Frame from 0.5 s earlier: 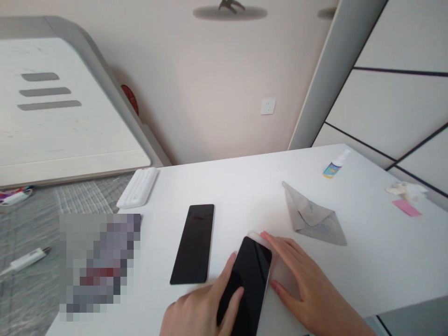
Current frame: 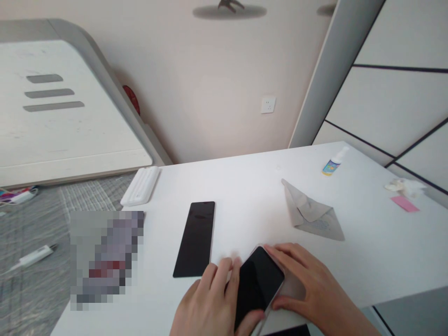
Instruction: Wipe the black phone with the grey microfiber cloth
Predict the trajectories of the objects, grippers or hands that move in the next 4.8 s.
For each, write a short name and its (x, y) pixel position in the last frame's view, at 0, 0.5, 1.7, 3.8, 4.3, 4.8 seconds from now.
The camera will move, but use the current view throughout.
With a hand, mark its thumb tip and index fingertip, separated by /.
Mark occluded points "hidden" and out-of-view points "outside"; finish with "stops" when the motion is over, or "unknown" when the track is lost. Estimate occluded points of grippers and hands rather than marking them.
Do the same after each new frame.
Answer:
smartphone with pale pink edges: (255, 287) (258, 292) (252, 270) (233, 239) stops
clear phone case: (257, 288) (259, 292) (251, 271) hidden hidden hidden
grey microfiber cloth: (311, 214) (311, 214) (311, 214) (306, 211) (292, 241) (268, 291)
left hand: (245, 304)/(236, 261) (246, 317)/(242, 265) (237, 302)/(249, 273) (225, 286)/(229, 261) (218, 302)/(224, 282) (252, 322)/(238, 247)
right hand: (271, 300)/(264, 248) (272, 306)/(266, 248) (276, 280)/(260, 266) (309, 214)/(309, 212) unknown

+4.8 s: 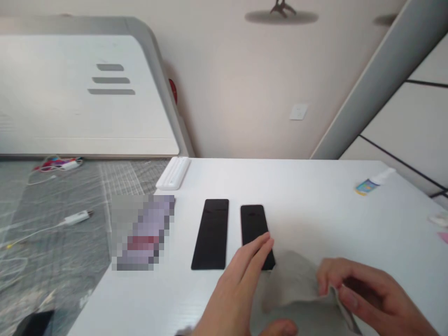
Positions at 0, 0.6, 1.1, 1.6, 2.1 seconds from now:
grey microfiber cloth: (301, 299) outside (318, 323) outside outside
left hand: (284, 324)/(277, 247) outside/(310, 320) (292, 328)/(304, 297) outside (345, 242)/(357, 239)
right hand: (335, 290)/(329, 304) (301, 282)/(299, 285) (321, 306)/(319, 308) outside outside

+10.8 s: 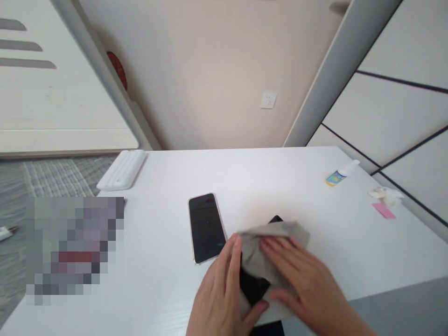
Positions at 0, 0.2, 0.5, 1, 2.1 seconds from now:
long black phone: (261, 266) (269, 252) (268, 250) (265, 263) (274, 249)
grey microfiber cloth: (272, 255) (257, 263) (261, 257) (283, 233) (260, 264)
left hand: (248, 289)/(238, 242) (240, 292)/(237, 243) (254, 304)/(236, 241) (254, 304)/(235, 242) (242, 292)/(241, 242)
right hand: (262, 297)/(256, 251) (255, 320)/(244, 269) (257, 332)/(248, 267) (268, 289)/(271, 239) (253, 311)/(247, 267)

